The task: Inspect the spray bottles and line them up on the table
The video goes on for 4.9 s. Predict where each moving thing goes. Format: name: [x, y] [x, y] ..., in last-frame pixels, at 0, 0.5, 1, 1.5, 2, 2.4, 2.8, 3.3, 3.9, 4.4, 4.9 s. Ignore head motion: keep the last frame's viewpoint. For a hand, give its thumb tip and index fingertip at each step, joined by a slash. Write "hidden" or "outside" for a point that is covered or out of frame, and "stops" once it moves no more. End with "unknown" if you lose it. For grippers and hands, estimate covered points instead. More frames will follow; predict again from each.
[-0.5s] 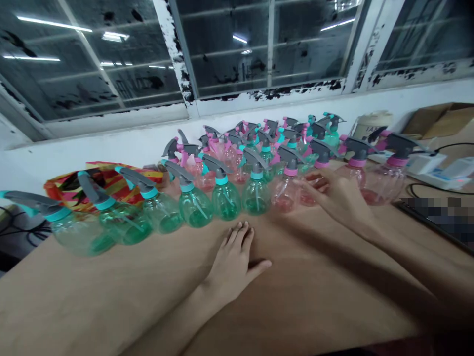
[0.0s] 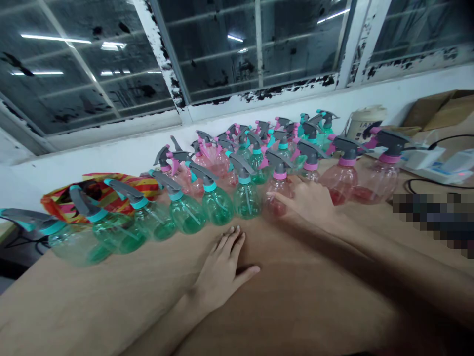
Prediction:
pink spray bottle: [278, 188] [288, 229] [294, 251] [285, 248] [267, 240] [261, 234] [264, 232] stops
right hand: [271, 192]/[288, 182] [282, 241]/[298, 219] [288, 273]/[297, 232] [266, 234]/[255, 207] [265, 227]/[245, 220] [252, 222]/[241, 214] [249, 219]/[254, 225] [251, 221]/[240, 211] [252, 222]/[242, 220] [249, 221]/[246, 223] [249, 223]/[241, 213]

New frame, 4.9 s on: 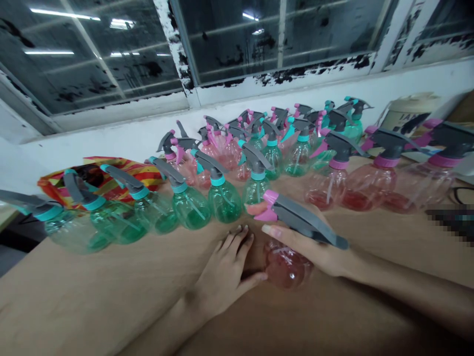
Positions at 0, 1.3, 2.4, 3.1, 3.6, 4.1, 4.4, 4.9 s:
left hand: [268, 277]/[256, 237] [268, 277]/[254, 239] [270, 280]/[257, 236] [272, 288]/[259, 238] stops
right hand: [265, 230]/[255, 215] [266, 231]/[255, 213] [267, 223]/[272, 233] [270, 223]/[266, 221] [270, 223]/[265, 222] [267, 224]/[262, 219] [268, 225]/[256, 208] [269, 225]/[259, 216]

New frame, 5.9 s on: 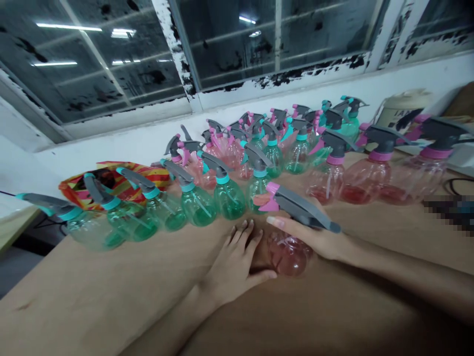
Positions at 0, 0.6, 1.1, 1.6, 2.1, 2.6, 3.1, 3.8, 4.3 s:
pink spray bottle: [291, 235] [288, 241] [292, 241] [299, 193] [294, 176] stops
pink spray bottle: [330, 172] [330, 172] [330, 172] [330, 172] [330, 172] [330, 172] [339, 189] [328, 242] [305, 230]
left hand: [278, 279]/[261, 233] [279, 279]/[261, 233] [280, 278]/[262, 234] [277, 274]/[260, 232] [273, 272]/[261, 232] [270, 271]/[261, 231] [272, 270]/[261, 231] [275, 272]/[260, 232] [276, 274]/[260, 232]
right hand: [268, 221]/[260, 211] [270, 233]/[267, 193] [291, 248]/[298, 219] [304, 194]/[307, 180] [292, 179]/[298, 163] [341, 167]/[346, 159] [341, 189]/[346, 179] [317, 243]/[312, 189] [298, 213]/[308, 218]

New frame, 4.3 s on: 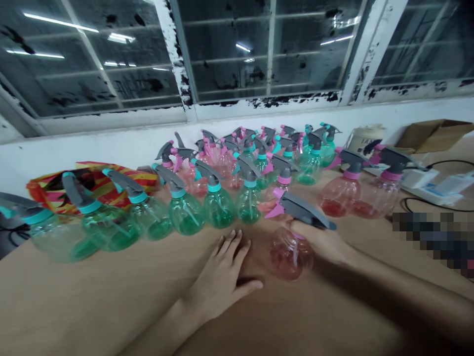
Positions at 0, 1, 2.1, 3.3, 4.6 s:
pink spray bottle: [292, 238] [282, 233] stops
right hand: [285, 222]/[294, 227] [266, 217]/[264, 225] [264, 218]/[269, 221] [262, 219]/[263, 222] [265, 217]/[261, 214]

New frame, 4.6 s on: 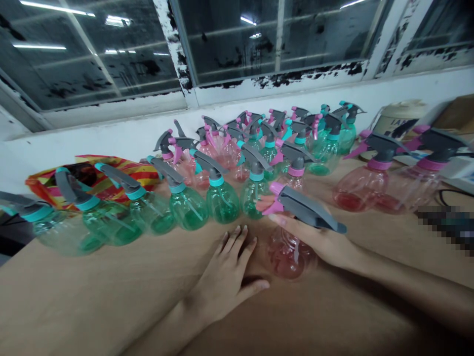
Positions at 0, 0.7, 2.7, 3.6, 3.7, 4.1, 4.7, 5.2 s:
pink spray bottle: [293, 237] [293, 240] [297, 259] [342, 195] [338, 192] [331, 178] stops
left hand: [271, 287]/[256, 240] [270, 286]/[255, 241] [269, 284]/[255, 239] [265, 277]/[254, 237] [263, 277]/[254, 238] [257, 276]/[255, 235] [258, 273]/[258, 232] [258, 272]/[258, 231]
right hand: [273, 217]/[269, 213] [269, 219]/[268, 222] [284, 276]/[276, 217] [339, 193]/[345, 175] [334, 188]/[340, 174] [328, 175]/[335, 171] [388, 176]/[382, 177] [367, 173]/[375, 168]

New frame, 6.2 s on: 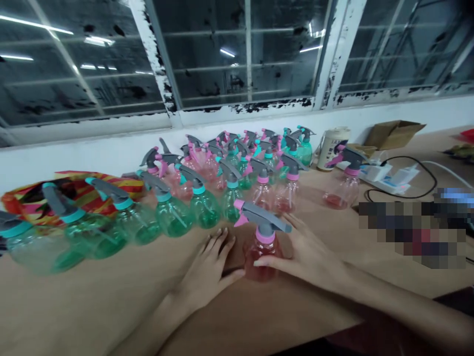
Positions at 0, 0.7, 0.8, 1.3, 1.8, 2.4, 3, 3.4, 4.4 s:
pink spray bottle: [263, 247] [254, 243] [253, 238] [248, 232] [249, 231] [250, 230] stops
right hand: [258, 262]/[260, 227] [245, 232]/[241, 228] [246, 230]/[242, 228] [239, 220]/[245, 228] [239, 223]/[233, 219] [240, 223]/[234, 221] [241, 219]/[245, 228] [239, 221]/[236, 217] [240, 218]/[245, 226]

